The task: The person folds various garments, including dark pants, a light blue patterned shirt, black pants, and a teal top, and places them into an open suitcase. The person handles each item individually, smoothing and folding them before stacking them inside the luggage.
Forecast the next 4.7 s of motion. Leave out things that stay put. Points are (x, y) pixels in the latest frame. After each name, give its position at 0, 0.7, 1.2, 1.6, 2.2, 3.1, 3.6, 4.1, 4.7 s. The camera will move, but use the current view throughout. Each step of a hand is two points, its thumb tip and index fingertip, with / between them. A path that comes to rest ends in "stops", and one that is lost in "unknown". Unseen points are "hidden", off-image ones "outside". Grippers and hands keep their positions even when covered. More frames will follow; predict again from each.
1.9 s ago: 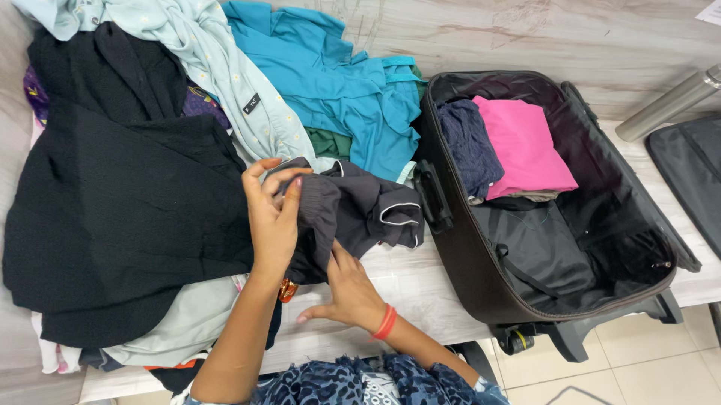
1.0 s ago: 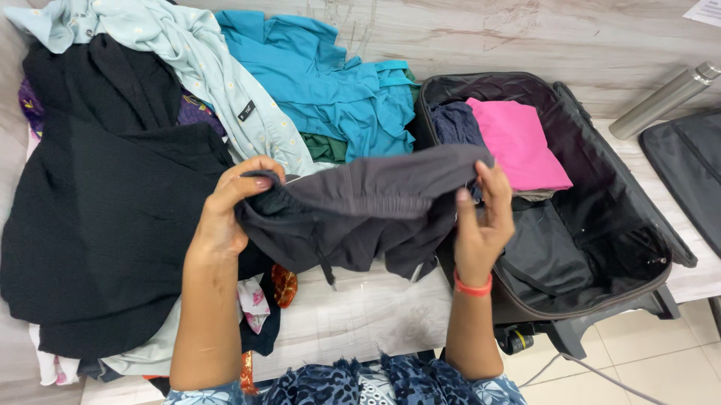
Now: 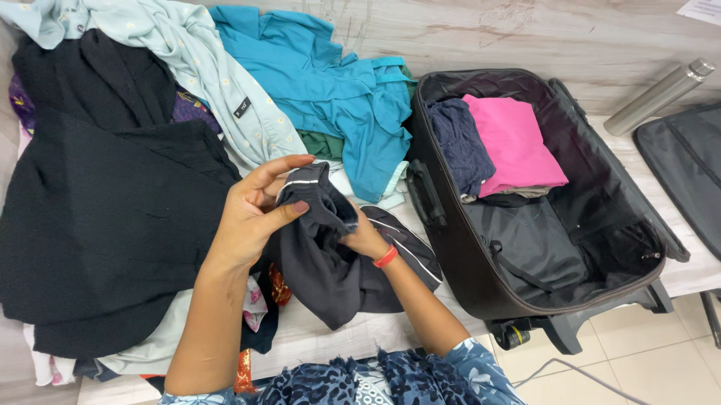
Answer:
dark gray pants with white piping: (332, 256) (343, 228) (359, 208) (358, 159) (337, 124) (266, 157) (310, 141) (293, 208) (358, 251)
left hand: (309, 210)/(307, 158) (250, 172)/(243, 184) (280, 139)/(281, 129) (338, 131)/(313, 98) (256, 103)/(264, 78) (18, 92)/(24, 69) (7, 117)/(1, 104) (125, 163)/(37, 152) (219, 226)/(169, 199)
right hand: (333, 230)/(331, 199) (428, 193)/(425, 180) (435, 127)/(428, 130) (338, 207)/(349, 174) (312, 243)/(323, 220) (451, 209)/(462, 185) (588, 135)/(610, 147) (546, 228)/(539, 215) (540, 232)/(561, 208)

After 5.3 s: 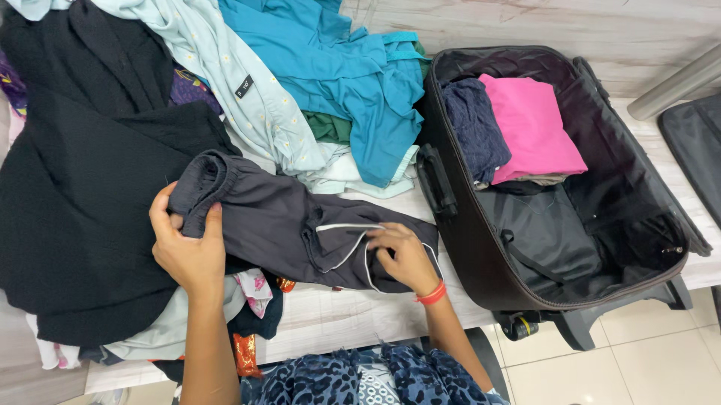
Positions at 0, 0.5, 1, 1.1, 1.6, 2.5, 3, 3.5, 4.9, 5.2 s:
dark gray pants with white piping: (299, 227) (297, 231) (301, 228) (302, 228) (289, 218) (353, 234) (355, 238) (362, 224) (376, 232) (371, 229)
left hand: (215, 203)/(173, 185) (215, 203)/(176, 189) (215, 200)/(177, 185) (213, 199)/(174, 185) (187, 186)/(137, 167) (324, 264)/(333, 218) (363, 269)/(353, 227) (375, 265)/(368, 226) (404, 298)/(400, 259) (374, 243)/(362, 221)
right hand: (380, 251)/(369, 246) (387, 253)/(375, 222) (394, 244)/(373, 230) (410, 241)/(400, 226) (350, 248)/(345, 217) (391, 243)/(380, 231) (420, 236)/(439, 233) (406, 239)/(438, 223) (429, 228)/(436, 215) (392, 216)/(417, 207)

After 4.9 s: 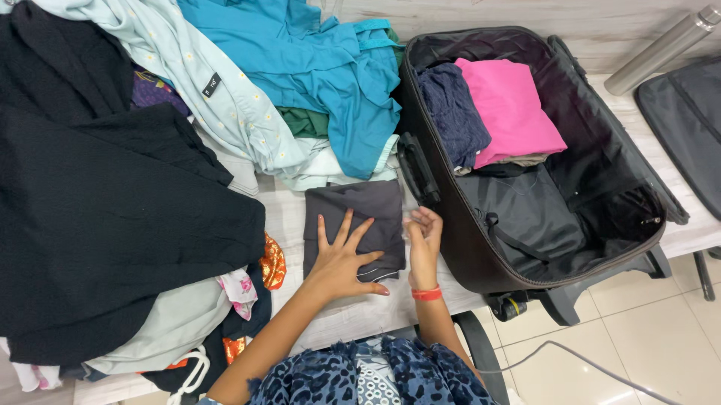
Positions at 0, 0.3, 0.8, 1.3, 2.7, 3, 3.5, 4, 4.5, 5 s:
dark gray pants with white piping: (356, 228) (352, 226) (355, 180) (547, 41) (463, 118) (451, 134) (445, 130) (470, 109) (484, 120) (447, 104)
light blue patterned shirt: (186, 62) (186, 62) (186, 62) (186, 62) (186, 62) (186, 62) (186, 62) (186, 62) (186, 62) (240, 14)
left hand: (389, 293)/(383, 253) (354, 240)/(341, 219) (345, 197)/(282, 143) (487, 101)/(456, 66) (468, 96)/(448, 80) (451, 129)/(440, 95) (452, 99)/(435, 87) (458, 114)/(445, 97) (472, 86)/(484, 60) (297, 119)/(289, 69)
right hand: (408, 219)/(416, 206) (371, 210)/(397, 199) (372, 168)/(366, 155) (561, 33)/(559, 30) (459, 102)/(457, 79) (442, 124)/(448, 90) (423, 143)/(439, 98) (415, 145)/(427, 93) (424, 133)/(436, 97) (469, 41)/(471, 31)

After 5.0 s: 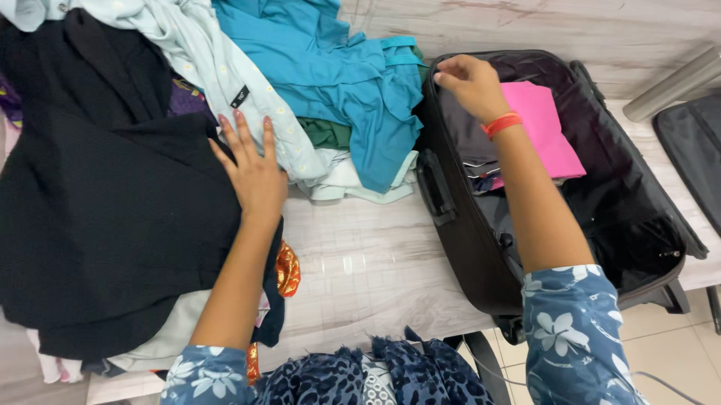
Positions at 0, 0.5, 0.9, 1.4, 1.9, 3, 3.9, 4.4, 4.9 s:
light blue patterned shirt: (220, 68) (190, 116) (260, 180) (392, 257) (313, 216) (307, 232) (340, 244) (311, 255) (307, 265)
left hand: (279, 164)/(267, 118) (295, 186)/(289, 178) (321, 234)/(330, 218) (293, 225)/(289, 212) (104, 176)/(117, 173) (275, 222)/(261, 181) (275, 215)/(263, 212) (241, 175)/(247, 177) (313, 180)/(311, 177)
right hand: (438, 77)/(441, 67) (294, 167)/(288, 169) (416, 216)/(401, 209) (545, 201)/(517, 188) (452, 172)/(460, 146) (361, 165)/(372, 142) (417, 128)/(409, 127) (356, 213)/(345, 178) (324, 231)/(321, 216)

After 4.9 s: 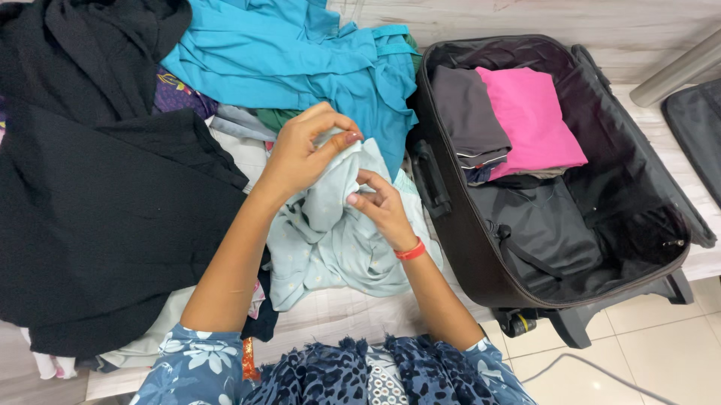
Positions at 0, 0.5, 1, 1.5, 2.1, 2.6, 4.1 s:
left hand: (356, 138)/(353, 135) (306, 158)/(298, 146) (244, 157)/(254, 142) (352, 192)/(337, 147) (323, 211)/(312, 201) (330, 216)/(326, 213) (339, 225)/(342, 215)
right hand: (355, 196)/(353, 181) (381, 172)/(381, 175) (407, 169)/(407, 166) (373, 178)/(385, 163) (390, 216)/(395, 199) (364, 218)/(377, 209) (350, 228)/(355, 214)

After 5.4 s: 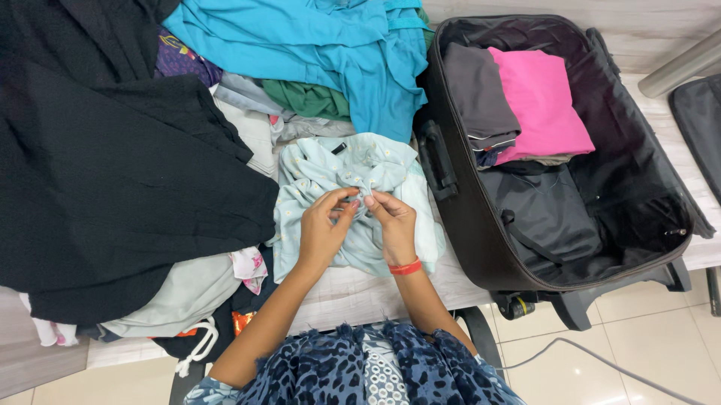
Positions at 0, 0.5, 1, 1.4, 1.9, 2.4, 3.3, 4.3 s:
left hand: (356, 204)/(357, 189) (361, 207)/(358, 189) (351, 200)/(355, 190) (343, 222)/(354, 196) (340, 215)/(355, 201) (350, 201)/(355, 186) (354, 203)/(355, 202) (314, 187)/(307, 181)
right hand: (367, 201)/(366, 191) (366, 203)/(364, 188) (363, 202)/(366, 192) (358, 211)/(362, 197) (352, 209)/(359, 199) (356, 213)/(354, 205) (357, 214)/(358, 207) (375, 190)/(382, 177)

